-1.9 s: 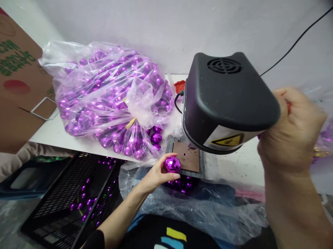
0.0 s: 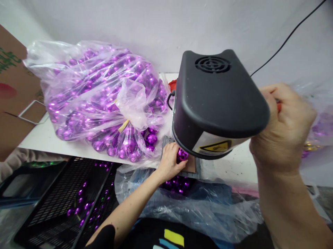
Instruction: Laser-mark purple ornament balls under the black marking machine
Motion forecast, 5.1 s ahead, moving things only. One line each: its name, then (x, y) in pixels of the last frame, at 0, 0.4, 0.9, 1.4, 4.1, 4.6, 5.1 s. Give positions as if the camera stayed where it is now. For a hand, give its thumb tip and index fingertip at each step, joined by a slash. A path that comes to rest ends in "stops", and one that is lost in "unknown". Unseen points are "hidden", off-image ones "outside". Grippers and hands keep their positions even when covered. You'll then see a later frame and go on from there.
purple faceted ornament ball: hidden hidden hidden hidden (157, 156) (161, 155) (172, 155)
red-handled machine lever: (278, 107) (279, 107) (277, 160) hidden hidden hidden hidden
left hand: (186, 160)/(186, 151) (190, 160)/(188, 151) (190, 160)/(187, 152) (189, 161)/(187, 151) (153, 160)/(156, 144) (154, 146)/(166, 153) (178, 160)/(173, 148)
right hand: (261, 88)/(240, 104) (258, 91)/(244, 106) (250, 144)/(243, 139) unknown

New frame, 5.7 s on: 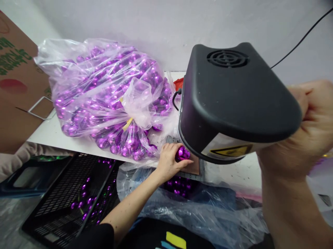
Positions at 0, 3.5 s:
right hand: (293, 91)/(260, 103) (222, 172)/(219, 171)

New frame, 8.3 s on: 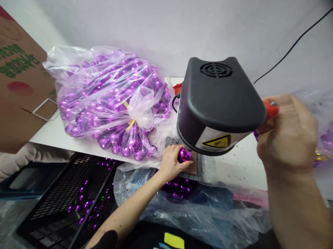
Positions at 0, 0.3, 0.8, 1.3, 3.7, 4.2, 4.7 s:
purple faceted ornament ball: hidden hidden hidden hidden (158, 148) (159, 146) (162, 153)
red-handled machine lever: (270, 109) (269, 110) (281, 135) (249, 181) hidden hidden (278, 110)
left hand: (190, 160)/(185, 149) (189, 160)/(187, 150) (191, 163)/(187, 149) (192, 163)/(188, 150) (151, 157)/(164, 145) (159, 149)/(163, 139) (158, 151)/(164, 145)
right hand: (283, 93)/(253, 105) (310, 90)/(250, 102) (250, 127)/(247, 127) (232, 166)/(229, 161) unknown

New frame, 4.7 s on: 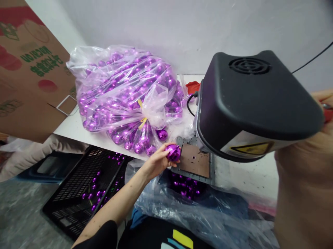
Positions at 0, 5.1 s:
left hand: (171, 150)/(176, 145) (164, 141)/(169, 136)

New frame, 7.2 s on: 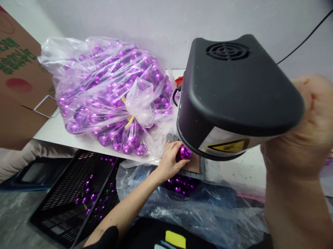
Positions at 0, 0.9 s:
purple faceted ornament ball: (185, 152) (173, 150)
left hand: (189, 159)/(188, 147) (182, 152)/(179, 146)
right hand: (291, 80)/(261, 102) (303, 77)/(274, 108)

